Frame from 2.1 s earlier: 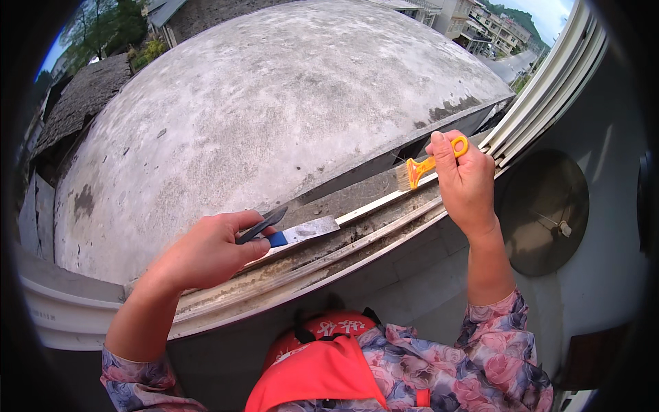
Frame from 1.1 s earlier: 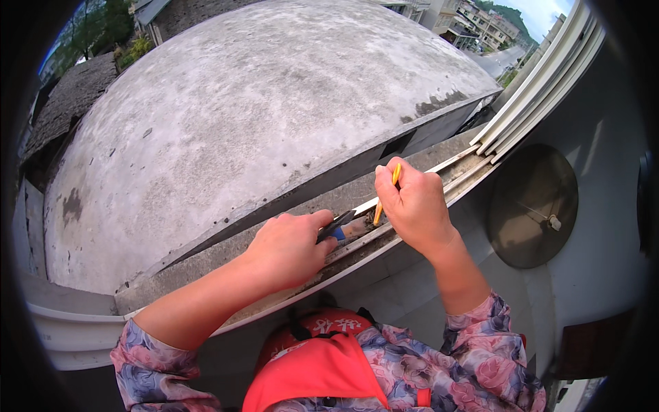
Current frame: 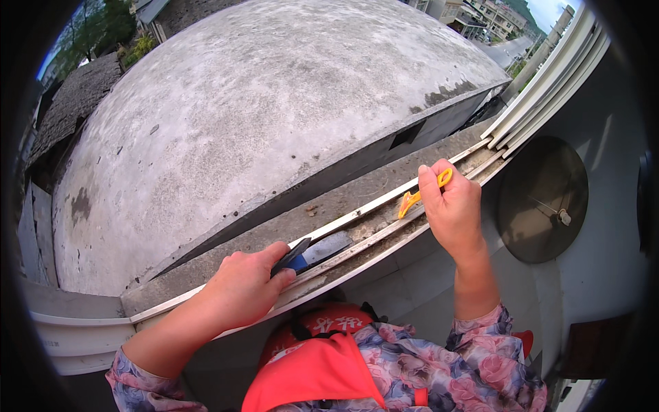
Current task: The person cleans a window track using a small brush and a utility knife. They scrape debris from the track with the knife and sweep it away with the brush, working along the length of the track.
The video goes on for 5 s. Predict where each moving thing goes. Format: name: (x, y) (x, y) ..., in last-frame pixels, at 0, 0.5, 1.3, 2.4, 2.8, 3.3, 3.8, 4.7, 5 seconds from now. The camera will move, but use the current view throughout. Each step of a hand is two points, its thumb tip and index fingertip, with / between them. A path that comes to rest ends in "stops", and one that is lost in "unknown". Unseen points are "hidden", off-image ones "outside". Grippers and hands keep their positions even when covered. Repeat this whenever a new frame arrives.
small yellow brush: (420, 195) (393, 208) (361, 162) (441, 181) (455, 187) (462, 182) (461, 184) (389, 215) (371, 225)
blue-handled putty knife: (304, 261) (327, 244) (275, 208) (317, 251) (218, 301) (265, 283) (272, 279) (303, 259) (311, 257)
black flat scraper: (291, 255) (319, 235) (259, 199) (300, 260) (180, 315) (232, 304) (234, 297) (291, 260) (298, 257)
left hand: (289, 275)/(281, 265) (317, 256)/(300, 250) (275, 215)/(276, 224) (280, 280)/(290, 260) (180, 340)/(187, 310) (219, 320)/(232, 297) (221, 313)/(236, 289) (279, 275)/(288, 261) (288, 274)/(294, 257)
right hand: (423, 167)/(431, 187) (384, 188)/(396, 200) (357, 139)/(370, 150) (435, 162)/(450, 178) (460, 162)/(465, 180) (475, 153)/(474, 173) (464, 160)/(471, 181) (348, 218)/(385, 218) (336, 223)/(367, 224)

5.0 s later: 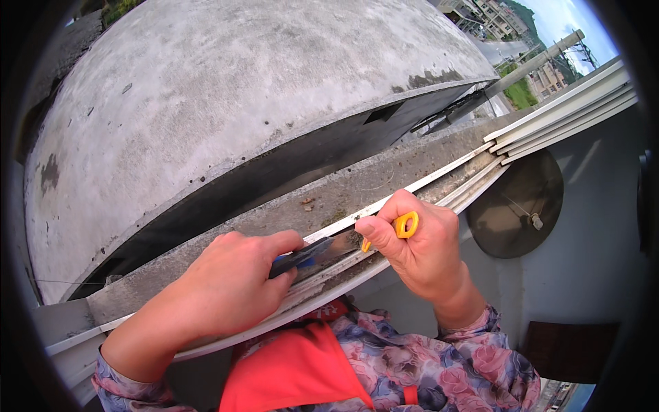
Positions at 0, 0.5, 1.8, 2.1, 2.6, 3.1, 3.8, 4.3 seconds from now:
small yellow brush: (393, 229) (460, 191) (417, 223) (412, 227) (409, 234) (386, 217) (457, 202) (457, 214)
blue-handled putty knife: (316, 256) (281, 204) (328, 262) (321, 266) (317, 263) (312, 258) (313, 248) (243, 283)
black flat scraper: (301, 255) (256, 184) (310, 256) (303, 261) (299, 256) (298, 249) (286, 235) (207, 284)
left hand: (290, 276)/(295, 255) (269, 223)/(276, 204) (304, 281)/(299, 260) (300, 285)/(292, 265) (294, 281)/(291, 257) (287, 269)/(291, 250) (287, 257)/(297, 234) (220, 303)/(223, 278)
right hand: (355, 224)/(387, 227) (471, 175)/(470, 189) (401, 215)/(419, 218) (406, 226)/(416, 230) (411, 228)/(418, 233) (369, 200)/(393, 212) (474, 182)/(470, 204) (488, 208)/(476, 215)

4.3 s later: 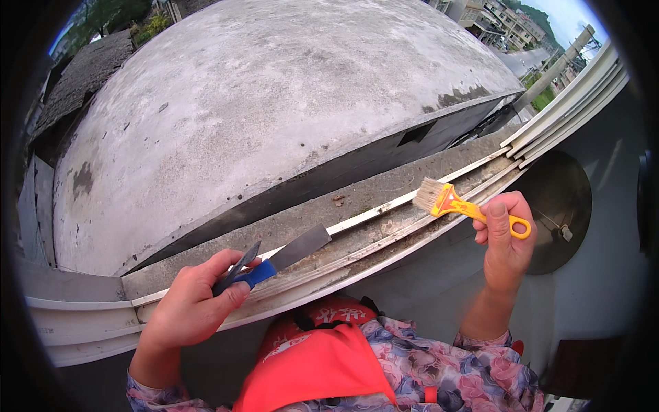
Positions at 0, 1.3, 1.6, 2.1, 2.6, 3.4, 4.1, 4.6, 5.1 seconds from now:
small yellow brush: (468, 209) (448, 213) (441, 208) (445, 208) (452, 211) (483, 228) (441, 222) (432, 237) (434, 237)
blue-handled putty knife: (270, 267) (180, 301) (173, 303) (177, 281) (174, 266) (167, 309) stops
black flat scraper: (237, 268) (164, 317) (158, 313) (204, 277) (174, 278) (334, 285) (377, 257) stops
small blue plastic tool: hidden hidden (129, 328) (154, 323) (185, 316) stops
left hand: (247, 285)/(252, 265) (169, 326)/(162, 310) (163, 325)/(154, 308) (197, 301)/(200, 287) (180, 291)/(176, 274) (305, 317)/(305, 306) (351, 285)/(354, 272) (353, 279)/(358, 262) (355, 271)/(359, 259)
right hand: (495, 200)/(487, 211) (484, 204)/(474, 213) (477, 199)/(470, 210) (482, 199)/(474, 210) (491, 204)/(480, 214) (510, 219)/(502, 230) (419, 211)/(442, 219) (427, 219)/(441, 231) (417, 225)/(436, 234)

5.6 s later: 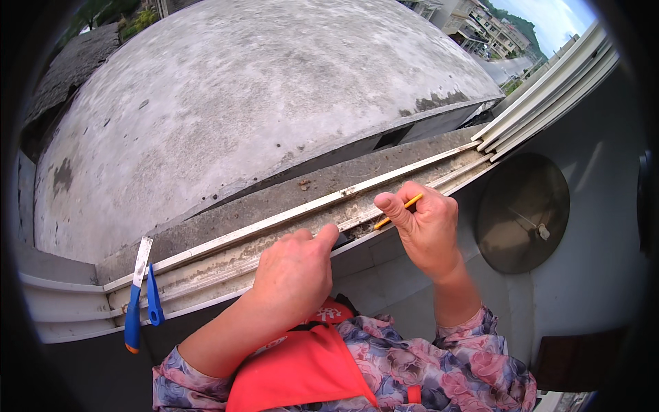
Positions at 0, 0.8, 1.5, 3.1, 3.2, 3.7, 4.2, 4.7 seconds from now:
small yellow brush: (397, 211) (433, 193) (380, 212) (395, 144) (407, 153) (465, 191) (408, 225) (405, 229)
black flat scraper: (339, 240) (335, 242) (333, 240) (281, 208) (284, 233) (325, 248) (339, 241) (336, 242)
left hand: (321, 253)/(325, 243) (316, 256)/(320, 243) (317, 254)/(318, 238) (268, 230)/(269, 209) (270, 243)/(272, 222) (305, 266)/(305, 255) (318, 257)/(318, 248) (318, 259)/(318, 249)
right hand: (376, 198)/(403, 212) (413, 181)/(432, 196) (362, 205)/(378, 214) (411, 140)/(398, 140) (421, 145)/(408, 146) (455, 177)/(466, 190) (392, 228)/(408, 225) (384, 233)/(403, 231)

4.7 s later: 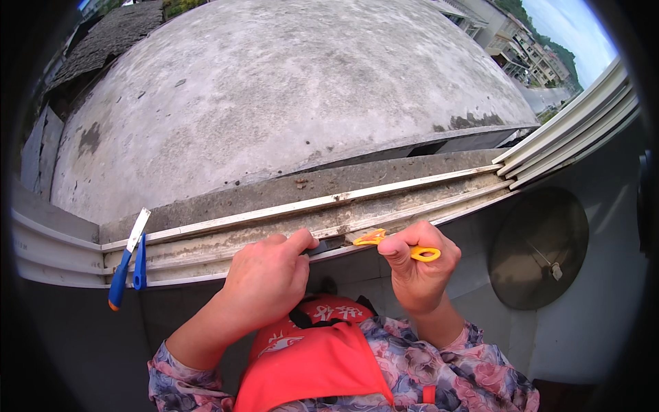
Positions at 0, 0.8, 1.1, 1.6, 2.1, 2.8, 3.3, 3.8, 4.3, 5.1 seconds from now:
small yellow brush: (391, 245) (378, 221) (388, 213) (386, 213) (393, 220) (375, 165) (338, 151) (354, 148) (353, 164) (385, 167)
black flat scraper: (323, 246) (308, 249) (307, 250) (303, 250) (307, 253) (297, 179) (273, 161) (246, 162) (252, 162) (254, 213)
left hand: (301, 259)/(305, 249) (289, 258)/(295, 247) (290, 259)/(300, 246) (289, 260)/(295, 247) (289, 265)/(294, 253) (281, 199)/(285, 179) (258, 181)/(260, 165) (236, 183)/(235, 167) (243, 181)/(240, 164) (243, 230)/(246, 209)
right hand: (367, 245)/(390, 247) (346, 212)/(387, 224) (352, 201)/(393, 216) (352, 197)/(388, 215) (356, 209)/(397, 224) (370, 158)/(374, 163) (333, 150)/(335, 145) (341, 159)/(344, 155) (358, 155)/(359, 155) (395, 164)/(389, 161)

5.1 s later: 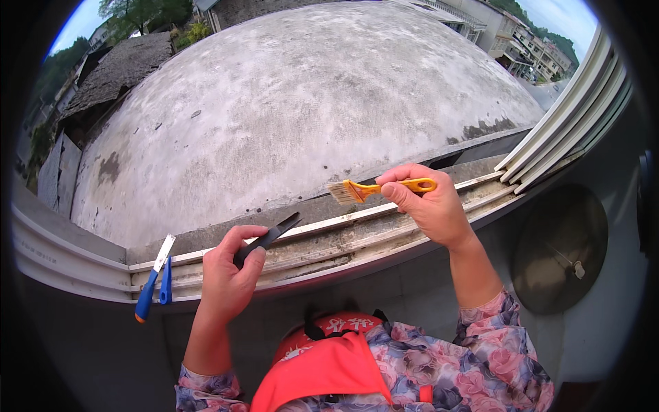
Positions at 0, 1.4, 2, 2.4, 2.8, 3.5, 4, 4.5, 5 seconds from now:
small yellow brush: (379, 188) (355, 252) (320, 259) (368, 242) (377, 231) (302, 249) (297, 248) (343, 235) (421, 205)
black flat scraper: (268, 237) (235, 279) (237, 283) (253, 288) (272, 283) (228, 271) (217, 276) (255, 290) (276, 288)
left hand: (258, 252)/(260, 234) (223, 294)/(225, 276) (224, 298)/(225, 281) (238, 302)/(243, 287) (253, 295)/(261, 282) (210, 283)/(217, 263) (197, 294)/(197, 275) (229, 315)/(237, 295) (251, 304)/(259, 291)
right hand: (388, 185)/(384, 183) (346, 257)/(348, 256) (314, 263)/(316, 261) (368, 234)/(375, 240) (368, 233)/(383, 231) (296, 255)/(295, 249) (292, 253)/(296, 255) (334, 243)/(335, 244) (411, 209)/(415, 211)

